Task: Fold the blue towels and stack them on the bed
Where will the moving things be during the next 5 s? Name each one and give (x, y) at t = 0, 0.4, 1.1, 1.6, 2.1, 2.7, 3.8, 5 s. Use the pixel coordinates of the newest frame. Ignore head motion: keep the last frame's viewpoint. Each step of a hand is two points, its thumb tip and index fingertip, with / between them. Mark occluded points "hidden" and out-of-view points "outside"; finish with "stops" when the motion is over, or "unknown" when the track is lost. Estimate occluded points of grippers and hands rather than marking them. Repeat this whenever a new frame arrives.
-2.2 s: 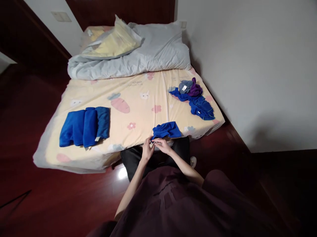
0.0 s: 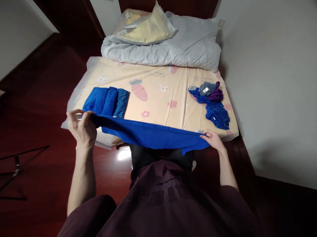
blue towel: (151, 135) (160, 125) (165, 132) (168, 100) (167, 112) (166, 117) (163, 116) (166, 116)
left hand: (90, 114)/(93, 112) (102, 114)/(99, 111) (110, 119)/(112, 119) (113, 83)/(116, 84) (127, 121)/(131, 118) (127, 131)/(130, 130) (152, 120)/(151, 114) (133, 98)/(133, 96)
right hand: (200, 136)/(203, 136) (224, 123)/(224, 123) (229, 122)/(231, 124) (233, 101)/(233, 98) (204, 126)/(202, 125) (203, 132)/(200, 130) (175, 119)/(177, 114) (191, 120)/(194, 115)

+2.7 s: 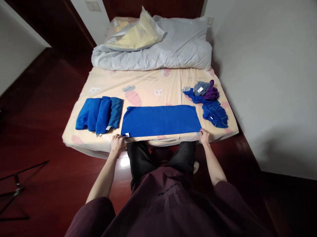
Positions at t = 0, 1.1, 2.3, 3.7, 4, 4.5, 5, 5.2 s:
left hand: (124, 140)/(126, 138) (148, 126)/(146, 119) (127, 106)/(127, 103) (137, 125)/(135, 118) stops
right hand: (201, 133)/(198, 131) (172, 122)/(173, 117) (188, 122)/(191, 116) (188, 121)/(191, 116) (187, 120)/(190, 116) (179, 111)/(182, 108) (188, 108)/(191, 105) (187, 109)/(190, 105)

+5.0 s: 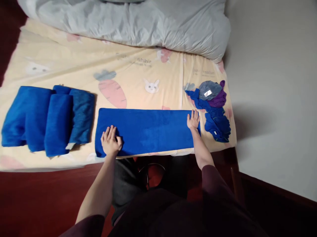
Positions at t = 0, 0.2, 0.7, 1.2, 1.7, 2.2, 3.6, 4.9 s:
blue towel: (150, 132) (150, 132) (150, 132) (150, 132) (150, 132) (150, 132) (156, 131) (166, 147)
left hand: (119, 137)/(117, 126) (119, 137)/(116, 126) (112, 153)/(104, 144) (128, 177)/(122, 168) (127, 177)/(122, 167) (129, 170)/(130, 161) (159, 109)/(159, 108) (163, 107)/(163, 106)
right hand: (190, 115)/(193, 110) (188, 116)/(192, 111) (198, 145)/(200, 138) (176, 164)/(174, 160) (158, 161)/(159, 157) (157, 153)/(157, 153) (158, 152)/(156, 149) (187, 163)/(183, 160)

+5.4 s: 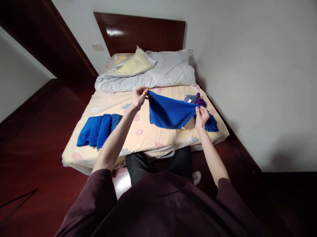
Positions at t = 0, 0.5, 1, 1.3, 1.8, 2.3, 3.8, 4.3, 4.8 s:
blue towel: (171, 111) (168, 107) (161, 121) (157, 128) (148, 105) (154, 129) (155, 132) stops
left hand: (150, 88)/(148, 90) (139, 85)/(136, 84) (124, 109)/(122, 106) (122, 112)/(120, 111) (121, 100)/(120, 100) (140, 146)/(139, 144) (142, 125)/(140, 125) (141, 123)/(142, 122) (142, 121)/(143, 119)
right hand: (197, 107)/(198, 107) (196, 96)/(198, 93) (196, 111)/(198, 107) (185, 110)/(187, 107) (172, 102)/(175, 99) (171, 142)/(171, 139) (167, 123)/(167, 123) (166, 119)/(164, 117) (167, 118)/(166, 116)

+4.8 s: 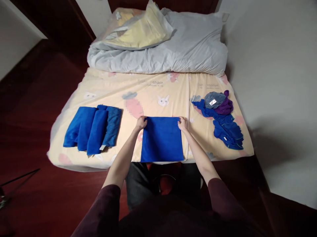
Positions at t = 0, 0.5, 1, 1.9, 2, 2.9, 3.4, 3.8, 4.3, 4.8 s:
left hand: (147, 121)/(148, 118) (147, 119)/(147, 119) (159, 123)/(159, 116) (162, 147)/(161, 138) (155, 153)/(154, 142) (148, 154)/(145, 152) (144, 154)/(144, 154) (145, 153)/(144, 155) (144, 155)/(142, 156) (146, 158)/(146, 152)

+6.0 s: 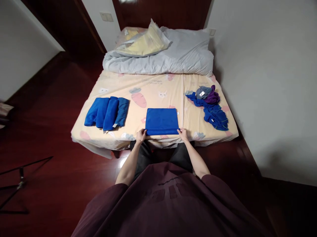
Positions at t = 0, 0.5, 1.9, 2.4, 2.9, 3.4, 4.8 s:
left hand: (146, 130)/(147, 132) (146, 131)/(146, 132) (145, 130)/(144, 131) (152, 136)/(153, 132) (151, 135)/(154, 130) (148, 135)/(151, 132) (146, 132)/(146, 131)

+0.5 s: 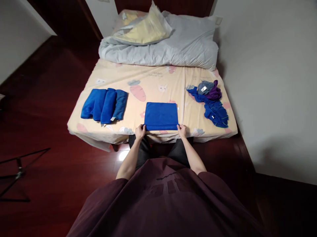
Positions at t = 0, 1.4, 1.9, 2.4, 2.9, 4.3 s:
left hand: (145, 125)/(145, 127) (144, 124)/(143, 125) (151, 130)/(153, 127) (150, 130)/(153, 124) (147, 130)/(150, 126) (145, 126)/(145, 126)

